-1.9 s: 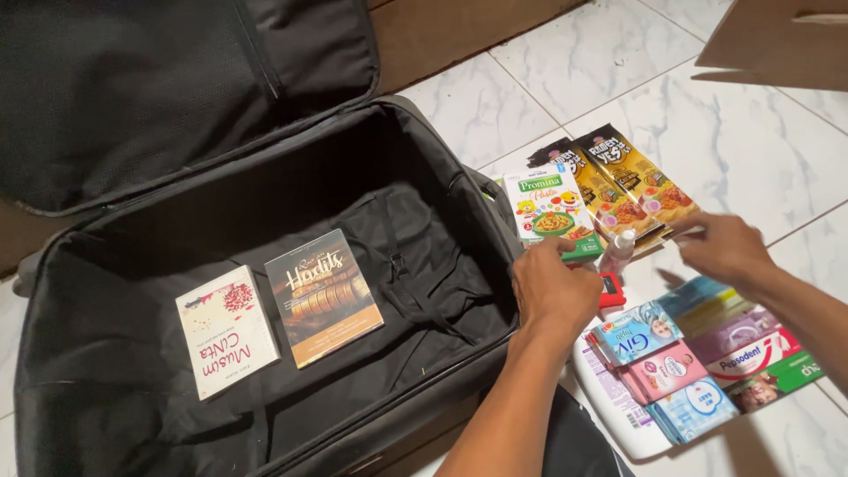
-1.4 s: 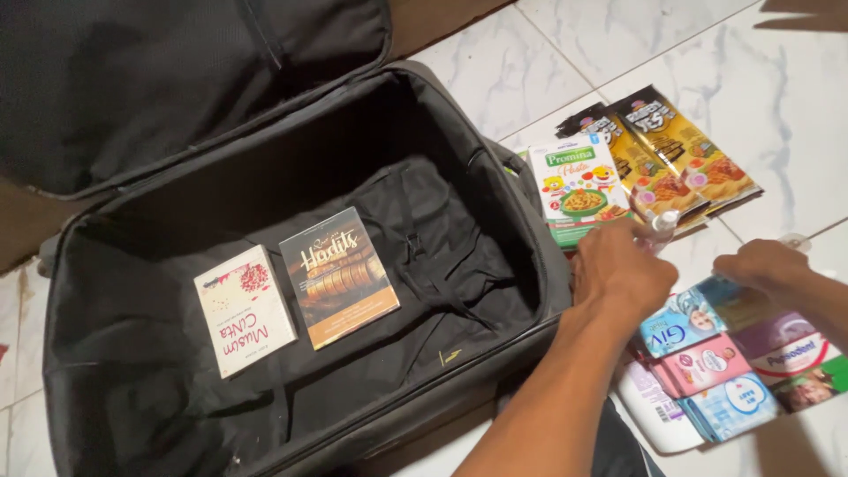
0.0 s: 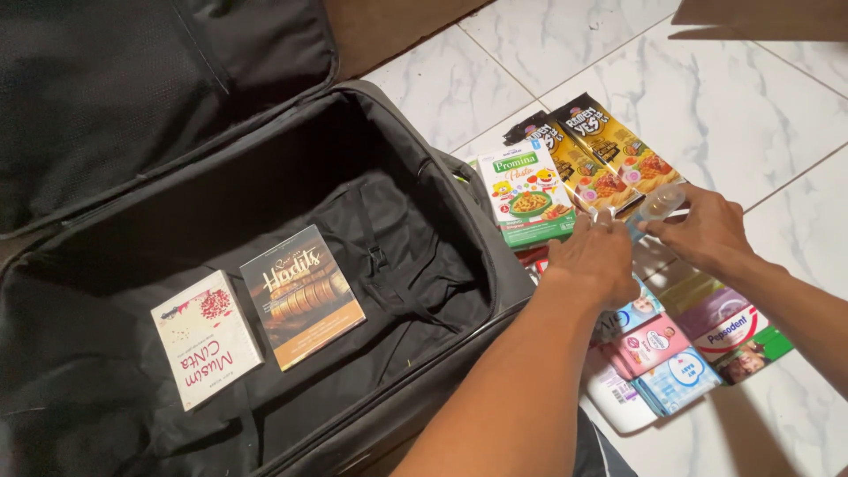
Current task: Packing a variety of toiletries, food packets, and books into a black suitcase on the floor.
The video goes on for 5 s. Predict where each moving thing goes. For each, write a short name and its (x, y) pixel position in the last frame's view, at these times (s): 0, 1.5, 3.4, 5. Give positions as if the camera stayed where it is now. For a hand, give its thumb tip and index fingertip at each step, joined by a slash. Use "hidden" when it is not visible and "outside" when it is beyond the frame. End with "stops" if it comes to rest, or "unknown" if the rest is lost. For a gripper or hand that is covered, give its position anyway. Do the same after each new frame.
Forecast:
yellow spray bottle: (689, 291) (682, 204) stops
pink spray bottle: (712, 313) (712, 313) hidden (706, 195)
left hand: (621, 285)/(613, 225) (610, 287)/(601, 218) (616, 287)/(601, 220) (622, 299)/(607, 261)
right hand: (642, 227)/(659, 206) (660, 221)/(670, 209) unknown

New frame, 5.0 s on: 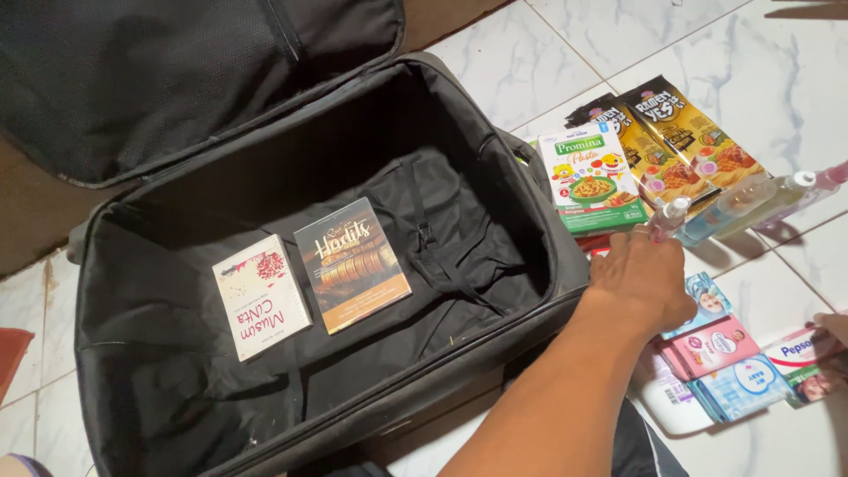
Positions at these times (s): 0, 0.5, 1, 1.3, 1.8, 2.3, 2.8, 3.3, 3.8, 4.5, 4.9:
red and white Pepsodent toothpaste: (799, 350) (806, 338) (781, 262) (743, 252) (750, 252) stops
green Closeup toothpaste box: (819, 380) (819, 380) (819, 380) (819, 380) (819, 380) (827, 321) (787, 272) (784, 257) hidden hidden hidden
left hand: (683, 305)/(668, 264) (679, 310)/(667, 273) (684, 308)/(672, 269) (686, 278)/(679, 233) (685, 281)/(683, 233) (670, 264)/(663, 215) (657, 246)/(634, 218) (660, 249)/(640, 215) (570, 252)/(583, 221) (293, 357)/(290, 324) (285, 415)/(284, 382)

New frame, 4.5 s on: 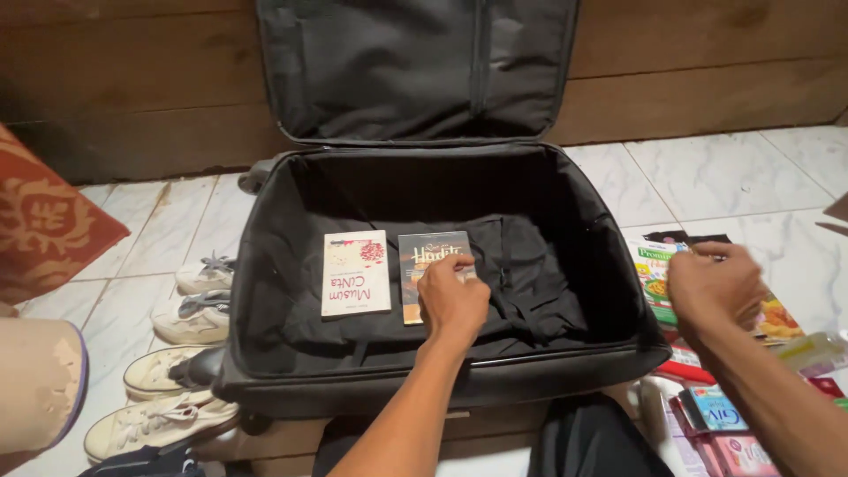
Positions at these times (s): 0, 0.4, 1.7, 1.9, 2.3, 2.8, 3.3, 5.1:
dark Hadits book: (436, 272) (436, 272) (425, 247) (423, 250) (407, 236) (368, 264) (602, 285) hidden
left hand: (471, 282)/(470, 262) (437, 324)/(436, 305) (403, 266)/(397, 275) (398, 267)/(396, 272) (369, 259)/(374, 251) (337, 315)/(330, 283) (557, 318)/(555, 282) outside/(783, 427)
right hand: (697, 256)/(709, 253) (714, 311)/(729, 305) (443, 262)/(447, 265) (442, 256)/(441, 255) (435, 247)/(435, 238) (424, 293)/(420, 263) (650, 327)/(658, 298) unknown

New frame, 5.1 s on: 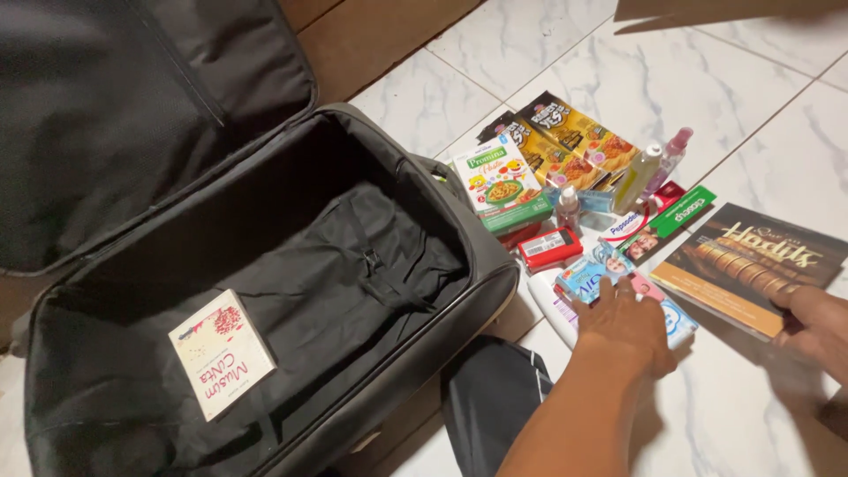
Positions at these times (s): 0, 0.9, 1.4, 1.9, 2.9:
blue spray bottle: (600, 200) (600, 200) (600, 200) (600, 200) (615, 182)
dark Hadits book: hidden (727, 266) (727, 267) (708, 295) (708, 295)
left hand: (685, 357)/(647, 310) (677, 350)/(639, 301) (616, 343)/(603, 290) (508, 276)/(515, 251) (443, 269)/(435, 250)

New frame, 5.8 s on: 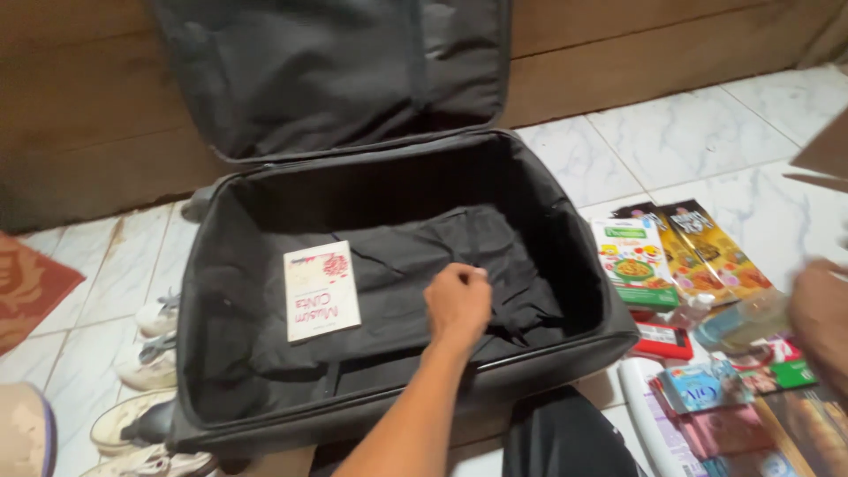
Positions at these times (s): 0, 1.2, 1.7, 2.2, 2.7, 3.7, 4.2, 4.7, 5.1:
white Musim Cinta book: (321, 290) (311, 250) (431, 200) (718, 234) outside outside outside outside outside
blue Giv soap bar: (705, 388) (705, 388) (705, 388) (705, 388) (705, 388) (705, 388) (705, 388) (702, 362) (713, 357)
left hand: (481, 270)/(476, 274) (290, 274)/(290, 269) (391, 223)/(390, 219) (666, 211)/(667, 228) outside outside/(799, 400) (811, 438)/(759, 402) (700, 357)/(677, 359) (728, 362)/(705, 361)
right hand: (778, 246)/(799, 218) (320, 268)/(323, 268) (451, 232)/(449, 223) (811, 276)/(769, 279) outside outside outside (739, 358)/(743, 342) (732, 359)/(738, 341)

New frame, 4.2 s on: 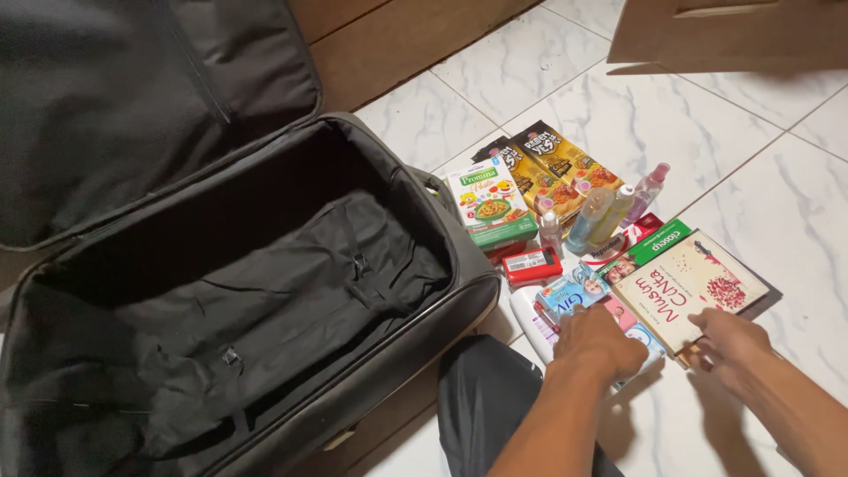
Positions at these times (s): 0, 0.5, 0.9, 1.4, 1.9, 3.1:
blue Giv soap bar: (574, 293) (577, 295) (581, 289) (602, 290) (634, 278) (621, 262)
left hand: (639, 352)/(604, 329) (554, 303)/(543, 308) (571, 303)/(560, 304) (594, 302)/(575, 290) (574, 294)/(553, 280) (568, 308)/(564, 306)
right hand: (696, 319)/(695, 320) (590, 288)/(593, 270) (586, 291)/(590, 270) (628, 291)/(631, 274) (646, 287)/(645, 294) (574, 292)/(584, 284)

